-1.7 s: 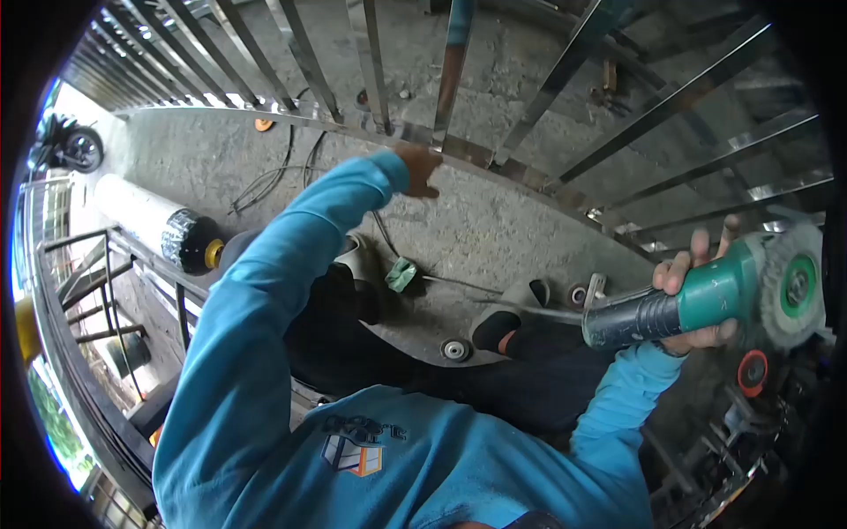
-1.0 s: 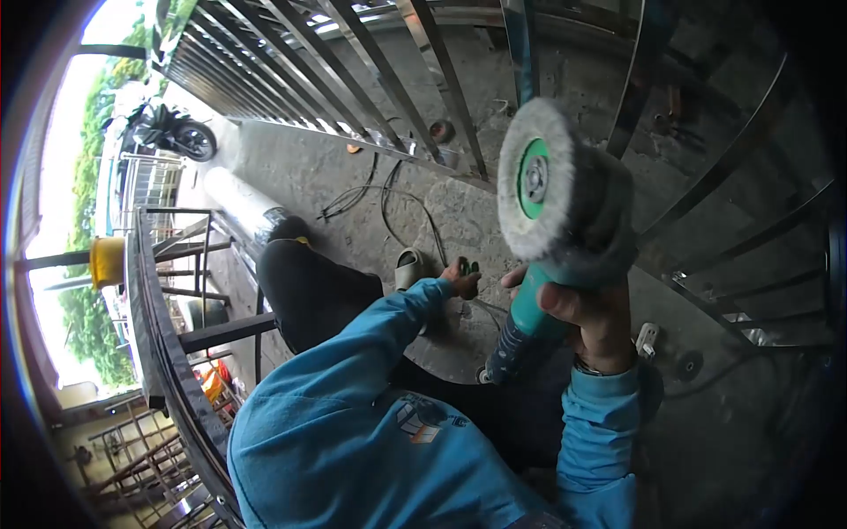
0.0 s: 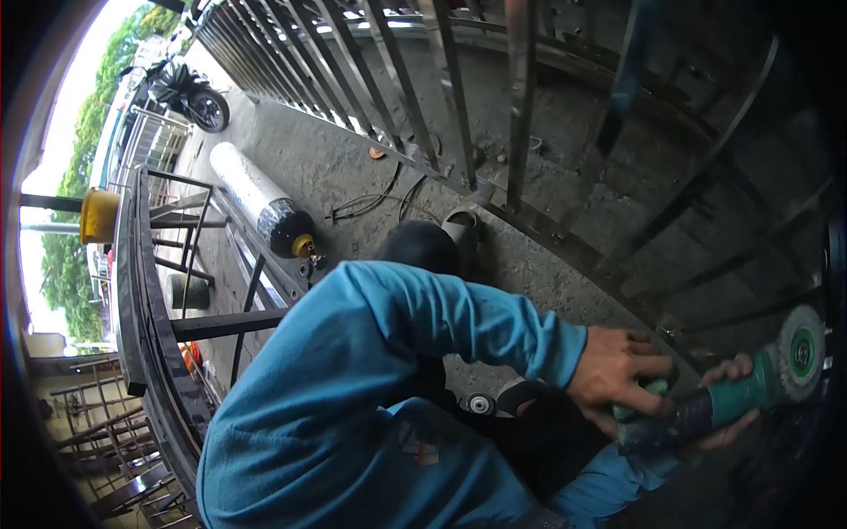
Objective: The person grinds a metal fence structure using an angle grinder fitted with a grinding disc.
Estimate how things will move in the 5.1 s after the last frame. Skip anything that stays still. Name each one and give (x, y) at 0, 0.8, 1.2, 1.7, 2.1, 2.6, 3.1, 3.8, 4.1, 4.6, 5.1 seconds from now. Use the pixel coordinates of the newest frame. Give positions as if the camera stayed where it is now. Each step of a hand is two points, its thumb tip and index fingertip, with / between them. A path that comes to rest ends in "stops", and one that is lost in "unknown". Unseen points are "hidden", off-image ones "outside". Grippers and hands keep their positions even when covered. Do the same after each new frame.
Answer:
green angle grinder with buffing disc: (732, 395) (569, 379) (559, 383) (570, 374) (518, 332) (521, 329) (534, 350) (545, 360) (544, 361) (544, 368) (551, 364)
green polishing compound block: (643, 398) hidden hidden (507, 254) (500, 241) (514, 237) (532, 266) hidden hidden hidden (510, 289)
left hand: (611, 437)/(668, 407) (507, 406)/(547, 369) (489, 402)/(537, 366) (540, 290)/(537, 263) (517, 209)/(514, 222) (538, 235)/(530, 241) (552, 302)/(539, 273) (482, 389)/(519, 379) (489, 385)/(522, 371) (481, 393)/(510, 380) (533, 268)/(539, 276)
right hand: (756, 410)/(750, 356) (579, 370)/(565, 370) (572, 367)/(567, 368) (575, 352)/(597, 355) (509, 314)/(559, 308) (504, 317)/(555, 312) (539, 332)/(561, 328) (562, 346)/(548, 343) (565, 344)/(547, 344) (556, 354)/(550, 356) (556, 343)/(586, 348)

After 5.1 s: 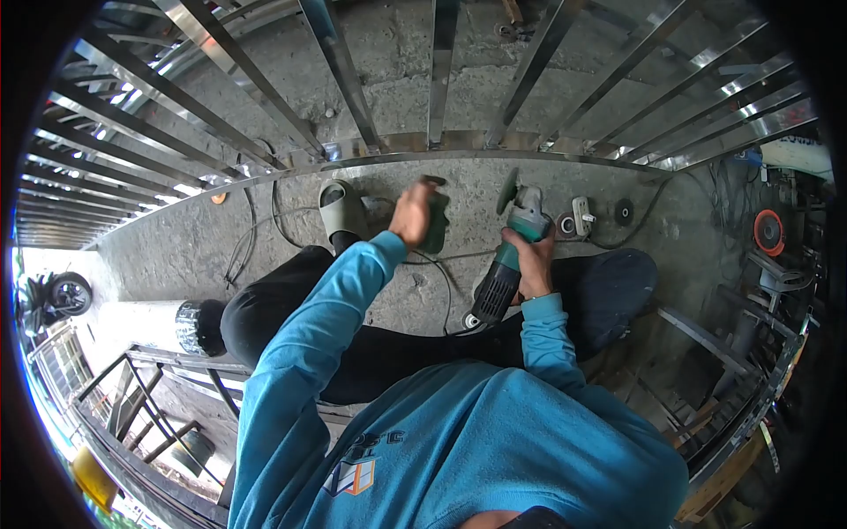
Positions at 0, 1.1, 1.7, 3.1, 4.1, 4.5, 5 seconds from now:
green angle grinder with buffing disc: (512, 250) (488, 241) (505, 265) (530, 231) (437, 167) (434, 164) (452, 172)
green polishing compound block: (433, 220) (435, 186) (416, 225) stops
left hand: (436, 186)/(444, 188) (459, 177)/(441, 176) (417, 203)/(397, 213) (527, 316)/(514, 275) (419, 175)/(458, 208) (417, 175)/(452, 203) (430, 183)/(472, 208)
right hand: (504, 232)/(528, 216) (470, 243)/(510, 213) (500, 246)/(513, 238) (521, 208)/(537, 198) (418, 180)/(451, 136) (423, 176)/(452, 135) (438, 184)/(463, 137)

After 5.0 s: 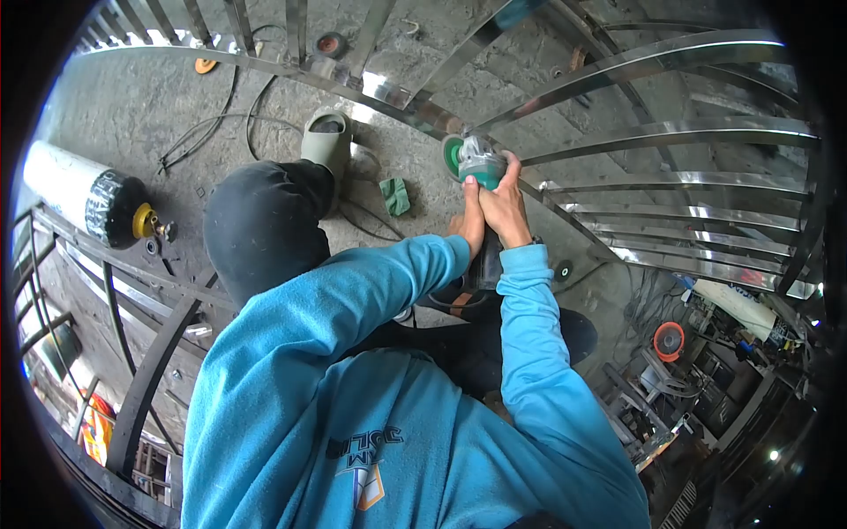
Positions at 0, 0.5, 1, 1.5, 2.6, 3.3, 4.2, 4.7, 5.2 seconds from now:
green angle grinder with buffing disc: (483, 176) (468, 158) (483, 180) (473, 164) (515, 209) (501, 187) (491, 202) (538, 170) (583, 148)
left hand: (465, 176)/(470, 213) (452, 156)/(457, 191) (469, 178)/(464, 220) (454, 161)/(467, 188) (529, 230)/(483, 213) (514, 238)/(491, 182) (496, 215)/(454, 208) (513, 165)/(532, 165) (541, 135)/(571, 145)
right hand: (470, 180)/(510, 153) (458, 161)/(490, 132) (464, 182)/(502, 156) (460, 166)/(496, 137) (524, 188)/(509, 189) (509, 168)/(488, 182) (491, 189)/(496, 178) (519, 175)/(578, 166) (568, 155)/(643, 157)

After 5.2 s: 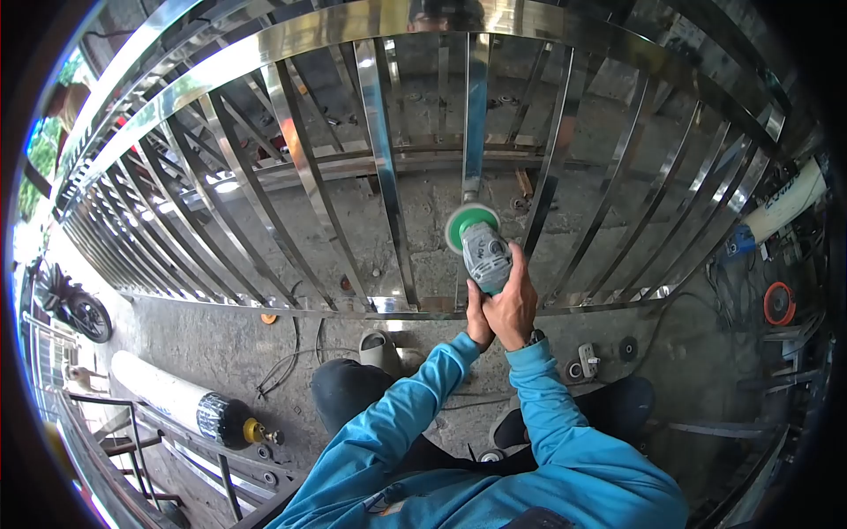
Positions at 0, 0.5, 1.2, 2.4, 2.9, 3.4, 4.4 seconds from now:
green angle grinder with buffing disc: (491, 268) (489, 231) (495, 210) (477, 155) (507, 135) (488, 132) (511, 121)
left hand: (466, 281)/(499, 268) (459, 236)/(501, 227) (473, 227)/(513, 219) (447, 175)/(501, 163) (519, 173)/(529, 154) (492, 163)/(512, 141) (510, 149)/(536, 138)
right hand: (475, 284)/(514, 242) (467, 243)/(515, 197) (469, 225)/(520, 164) (465, 183)/(510, 116) (490, 161)/(541, 96) (477, 156)/(522, 88) (495, 139)/(545, 79)

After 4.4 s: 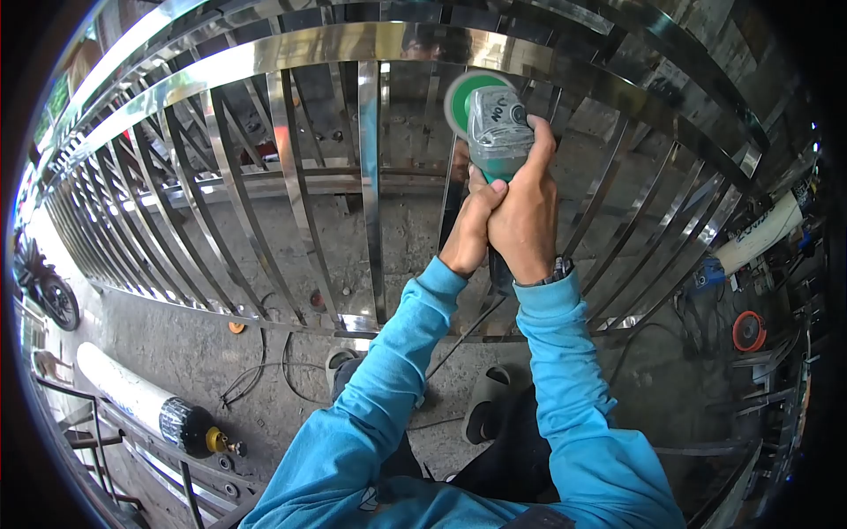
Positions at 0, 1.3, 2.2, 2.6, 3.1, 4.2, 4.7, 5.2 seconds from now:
green angle grinder with buffing disc: (499, 153) (463, 389) (481, 388) (483, 393) (465, 401) (459, 396) (450, 398) (451, 402)
green polishing compound block: hidden (413, 393) (411, 402) (424, 443) (419, 442) (397, 363) (405, 348) (421, 353)
left hand: (496, 179)/(520, 170) (429, 406)/(409, 384) (426, 384)/(424, 390) (462, 459)/(455, 421) (450, 449)/(443, 422) (372, 338)/(402, 338) (403, 328)/(399, 328) (423, 332)/(417, 336)
right hand: (482, 169)/(535, 117) (456, 377)/(480, 362) (485, 371)/(472, 376) (491, 372)/(473, 377) (468, 382)/(460, 385) (449, 385)/(463, 374) (442, 395)/(460, 378) (443, 396)/(460, 380)

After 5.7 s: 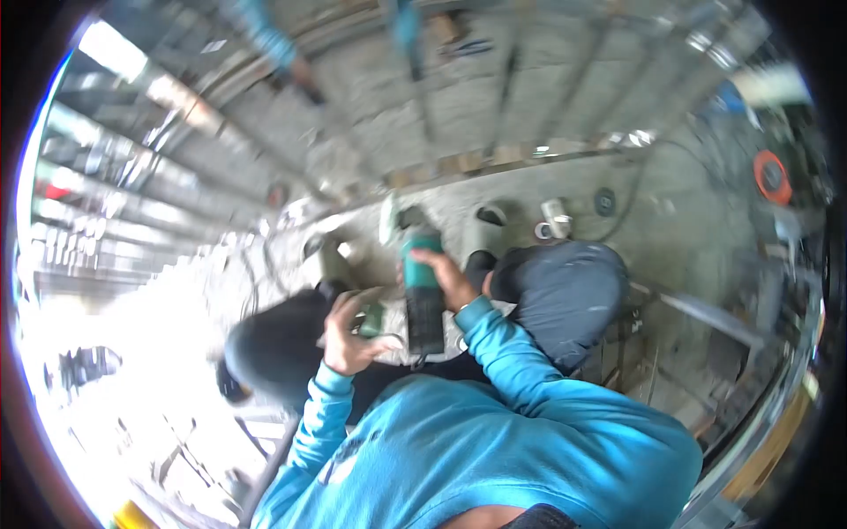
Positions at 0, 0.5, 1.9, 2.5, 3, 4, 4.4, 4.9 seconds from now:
green angle grinder with buffing disc: (421, 271) (422, 270) (426, 268) (416, 273) (430, 266) (440, 260) (434, 262) (270, 185)
green polishing compound block: (367, 319) (384, 335) (352, 324) (363, 236) (372, 248) (350, 278) (350, 278) hidden
left hand: (405, 347)/(378, 290) (414, 351)/(400, 313) (351, 297)/(351, 287) (366, 210)/(362, 214) (350, 217)/(351, 234) (435, 351)/(425, 304) (438, 350)/(421, 299) (269, 219)/(336, 152)
right hand: (413, 252)/(404, 256) (416, 248)/(405, 257) (411, 257)/(438, 230) (399, 265)/(426, 231) (422, 248)/(417, 244) (439, 242)/(424, 241) (418, 248)/(430, 221) (276, 213)/(230, 149)

